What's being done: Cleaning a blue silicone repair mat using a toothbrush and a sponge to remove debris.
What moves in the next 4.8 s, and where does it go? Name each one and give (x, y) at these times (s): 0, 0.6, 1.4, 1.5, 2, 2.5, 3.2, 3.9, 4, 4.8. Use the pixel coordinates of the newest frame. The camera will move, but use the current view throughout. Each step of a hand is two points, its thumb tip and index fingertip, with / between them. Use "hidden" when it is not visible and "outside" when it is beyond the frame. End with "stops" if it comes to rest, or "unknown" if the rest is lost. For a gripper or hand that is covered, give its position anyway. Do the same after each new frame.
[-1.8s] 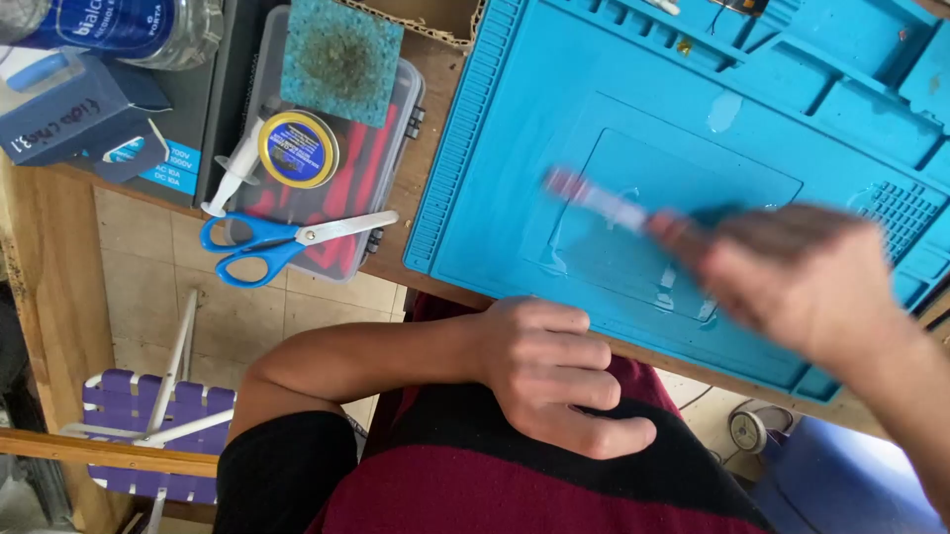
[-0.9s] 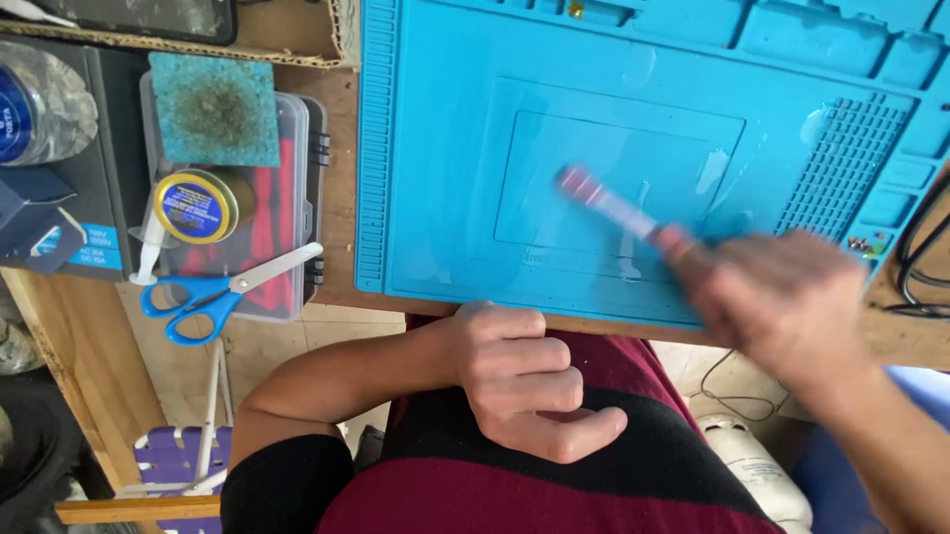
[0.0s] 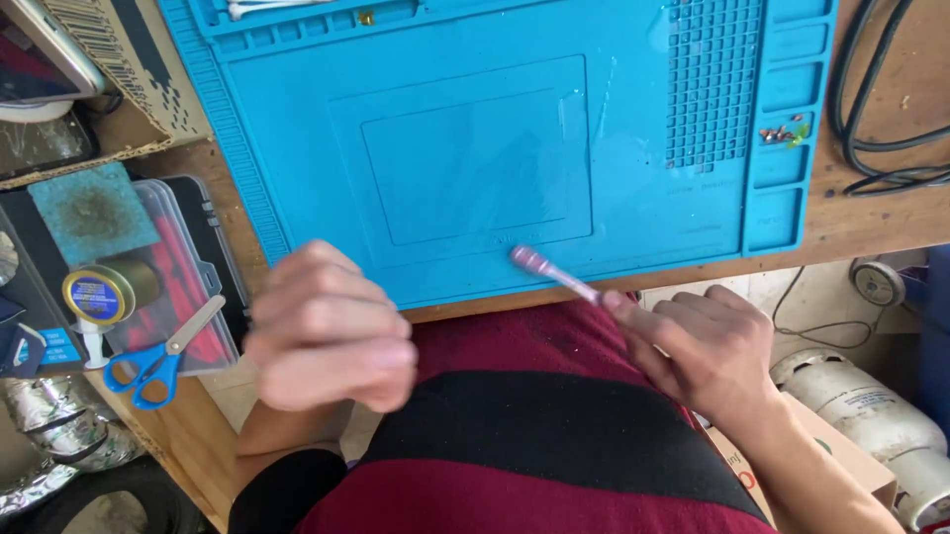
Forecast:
pink and white toothbrush: (597, 297) (663, 242) (495, 277) (473, 260) (461, 91) (618, 152) (731, 82) (697, 250) (772, 201) (756, 282)
left hand: (398, 362)/(390, 352) (319, 327)/(313, 311) (321, 307)/(318, 283) (303, 306)/(304, 286) (250, 320)/(258, 303) (311, 276)/(306, 264) (530, 275)/(522, 261) (608, 270)/(595, 262) (609, 274)/(597, 263) (590, 264)/(581, 252)
right hand: (627, 317)/(610, 299) (688, 250)/(678, 246) (520, 312)/(499, 269) (512, 253)/(479, 247) (531, 127)/(463, 91) (648, 195)/(629, 160) (731, 144)/(711, 125) (736, 264)/(704, 244) (788, 222)/(780, 208) (775, 300)/(765, 295)

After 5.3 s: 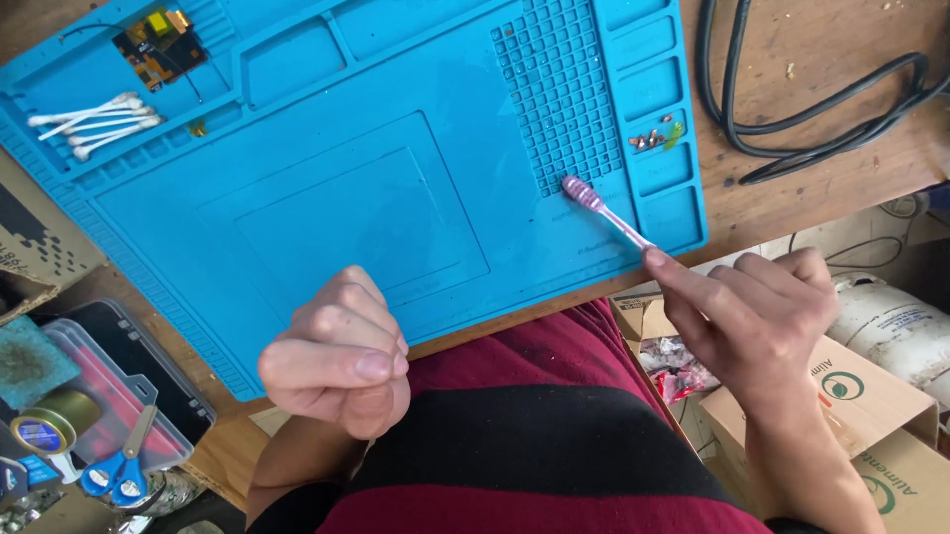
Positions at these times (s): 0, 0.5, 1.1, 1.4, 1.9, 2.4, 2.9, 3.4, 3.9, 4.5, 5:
pink and white toothbrush: (643, 245) (618, 249) (640, 162) (579, 183) (570, 140) (635, 160) (661, 177) (650, 144) (558, 140) (447, 81) (285, 146)
left hand: (377, 382)/(378, 364) (372, 383)/(379, 361) (382, 369)/(387, 357) (386, 362)/(394, 349) (376, 366)/(384, 341) (376, 370)/(382, 345) (366, 361)/(370, 357) (369, 378)/(371, 365) (367, 380)/(381, 361) (308, 421)/(329, 403) (281, 451)/(304, 439)
right hand: (666, 260)/(654, 253) (644, 271)/(622, 257) (674, 183)/(650, 174) (619, 204)/(584, 185) (608, 164)/(580, 153) (668, 188)/(643, 172) (685, 193)/(669, 187) (672, 165)/(658, 154) (595, 172)/(571, 158) (497, 78)/(471, 81) (327, 153)/(301, 147)

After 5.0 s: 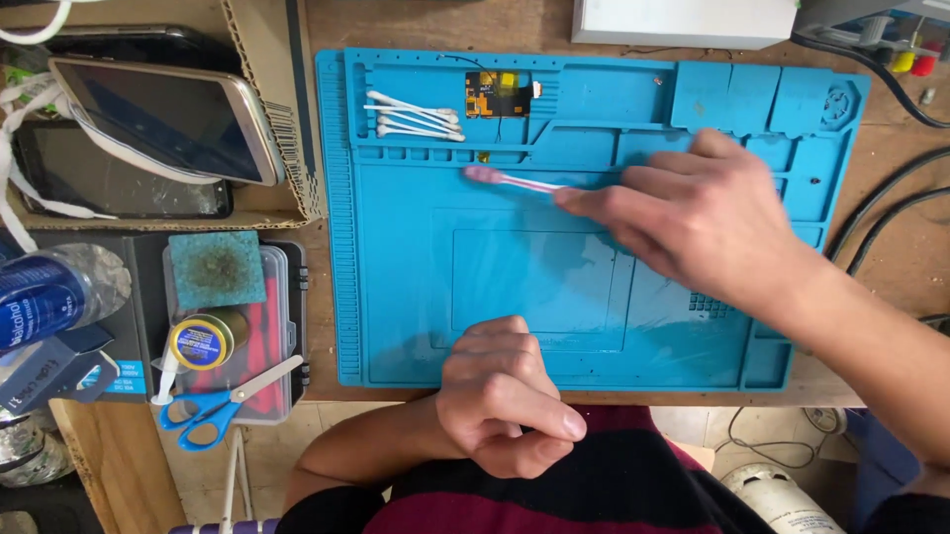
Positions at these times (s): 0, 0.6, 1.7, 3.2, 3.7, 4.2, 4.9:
pink and white toothbrush: (555, 190) (511, 281) (551, 238) (679, 386) (700, 437) (767, 357) (747, 281)
left hand: (568, 427)/(576, 423) (597, 464)/(603, 458) outside outside outside outside/(778, 526) (756, 520)/(786, 506)
right hand: (590, 209)/(567, 196) (552, 292)/(517, 284) (565, 250)/(606, 282) (695, 399)/(689, 398) (720, 453)/(704, 448) (775, 362)/(775, 382) (759, 299)/(747, 284)

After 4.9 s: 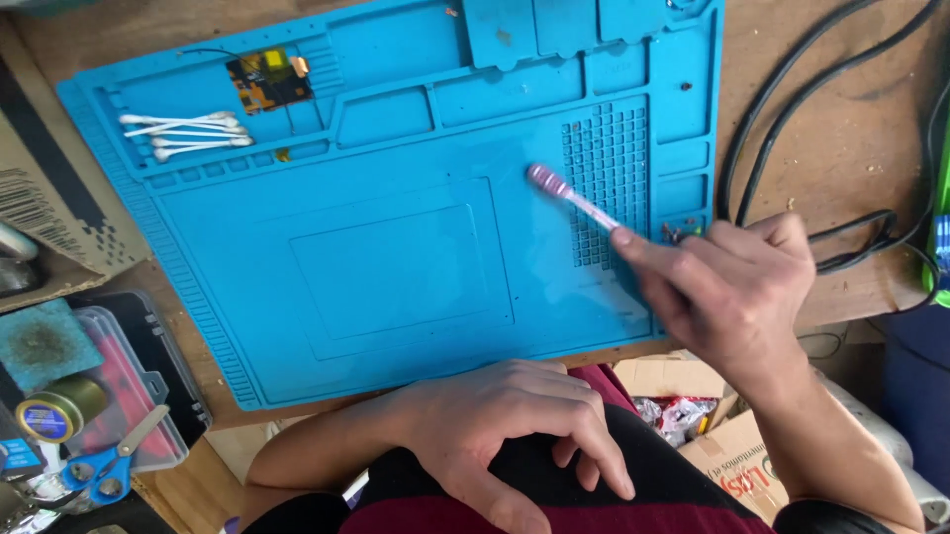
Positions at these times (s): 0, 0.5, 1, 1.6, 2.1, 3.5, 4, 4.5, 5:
pink and white toothbrush: (615, 228) (665, 196) (668, 177) (562, 287) (532, 223) (337, 335) (363, 320) (338, 503) (231, 528)
stained blue-green square sponge: (43, 344) (43, 344) (43, 344) (43, 344) (43, 344) (39, 350) outside (253, 207) (219, 200)
left hand: (549, 525)/(622, 488) outside/(605, 497) outside/(590, 506) outside/(580, 501) outside/(579, 518) (435, 509)/(450, 490) (397, 299)/(408, 278) (412, 458)/(417, 440) (297, 486)/(315, 453)
right hand: (634, 245)/(618, 230) (678, 207)/(683, 217) (686, 202)/(680, 184) (595, 306)/(573, 293) (563, 238)/(549, 230) (25, 382)/outside outside (225, 239)/(198, 230) (184, 216)/(189, 208)

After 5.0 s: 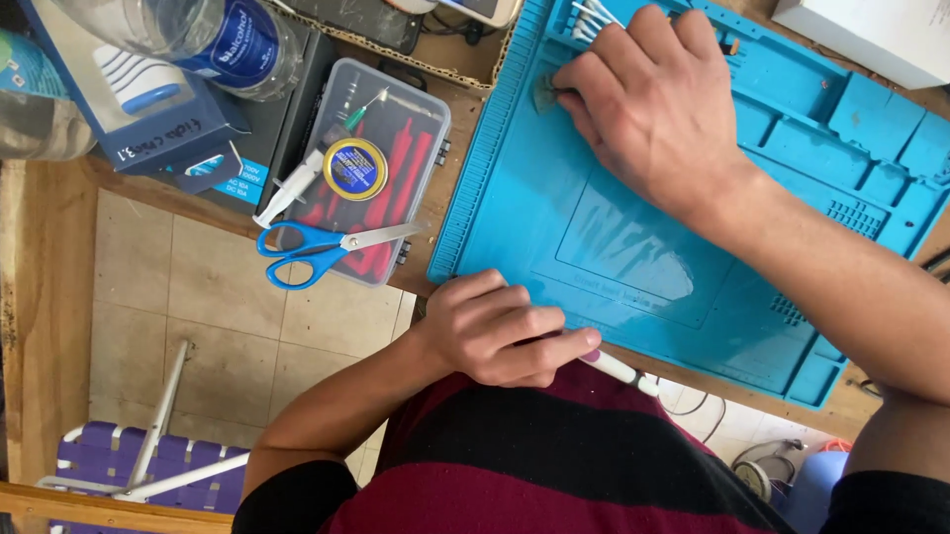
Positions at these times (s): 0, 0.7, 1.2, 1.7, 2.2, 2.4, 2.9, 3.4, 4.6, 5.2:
pink and white toothbrush: (564, 344) (553, 385) (558, 378) (536, 367) (488, 352) (498, 340) (535, 304) (558, 281) (586, 267) (578, 263)
stained blue-green square sponge: (549, 92) (485, 274) (530, 216) (556, 107) (499, 211) (522, 296) (571, 298) (751, 371) (730, 290) (746, 275)
left hand: (566, 350)/(597, 328) (583, 417)/(596, 399) (570, 405)/(581, 383) (541, 395)/(551, 371) (473, 376)/(487, 342) (482, 362)/(494, 329) (522, 318)/(532, 284) (539, 296)/(545, 264) (572, 282)/(568, 248) (566, 281)/(559, 248)
right hand: (557, 83)/(578, 80) (474, 281)/(497, 274) (542, 209)/(542, 219) (565, 94)/(594, 99) (505, 202)/(512, 204) (559, 283)/(555, 300) (588, 304)/(580, 297) (764, 377)/(762, 371) (746, 299)/(745, 291) (769, 309)/(759, 283)

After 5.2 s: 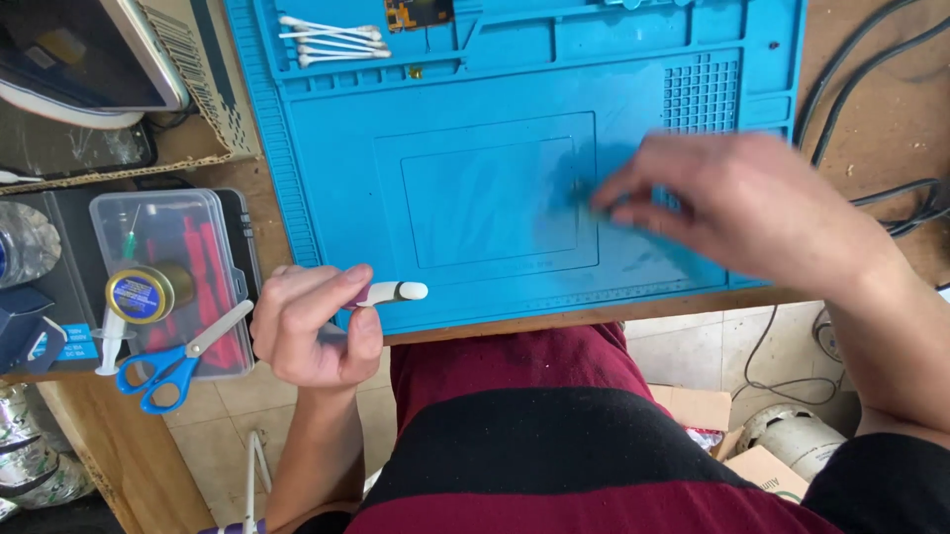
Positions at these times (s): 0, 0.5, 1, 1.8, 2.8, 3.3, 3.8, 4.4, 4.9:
pink and white toothbrush: (344, 297) (335, 300) (347, 316) (330, 344) (345, 328) (350, 324) (372, 326) (647, 337) (643, 301)
stained blue-green square sponge: (588, 200) (587, 266) (323, 130) (316, 130) (553, 133) (574, 131) (715, 59) (676, 84) (697, 91)
left hand: (363, 310)/(357, 276) (358, 316)/(353, 284) (357, 331)/(366, 296) (337, 353)/(348, 324) (354, 341)/(364, 307) (362, 336)/(368, 303) (390, 341)/(385, 307) (668, 337)/(681, 325) (660, 297)/(672, 289)
right hand: (619, 227)/(599, 205) (604, 276)/(592, 268) (330, 132)/(340, 128) (319, 119)/(335, 119) (575, 137)/(558, 121) (610, 130)/(589, 144) (741, 62)/(742, 47) (690, 95)/(704, 72) (705, 99)/(724, 97)

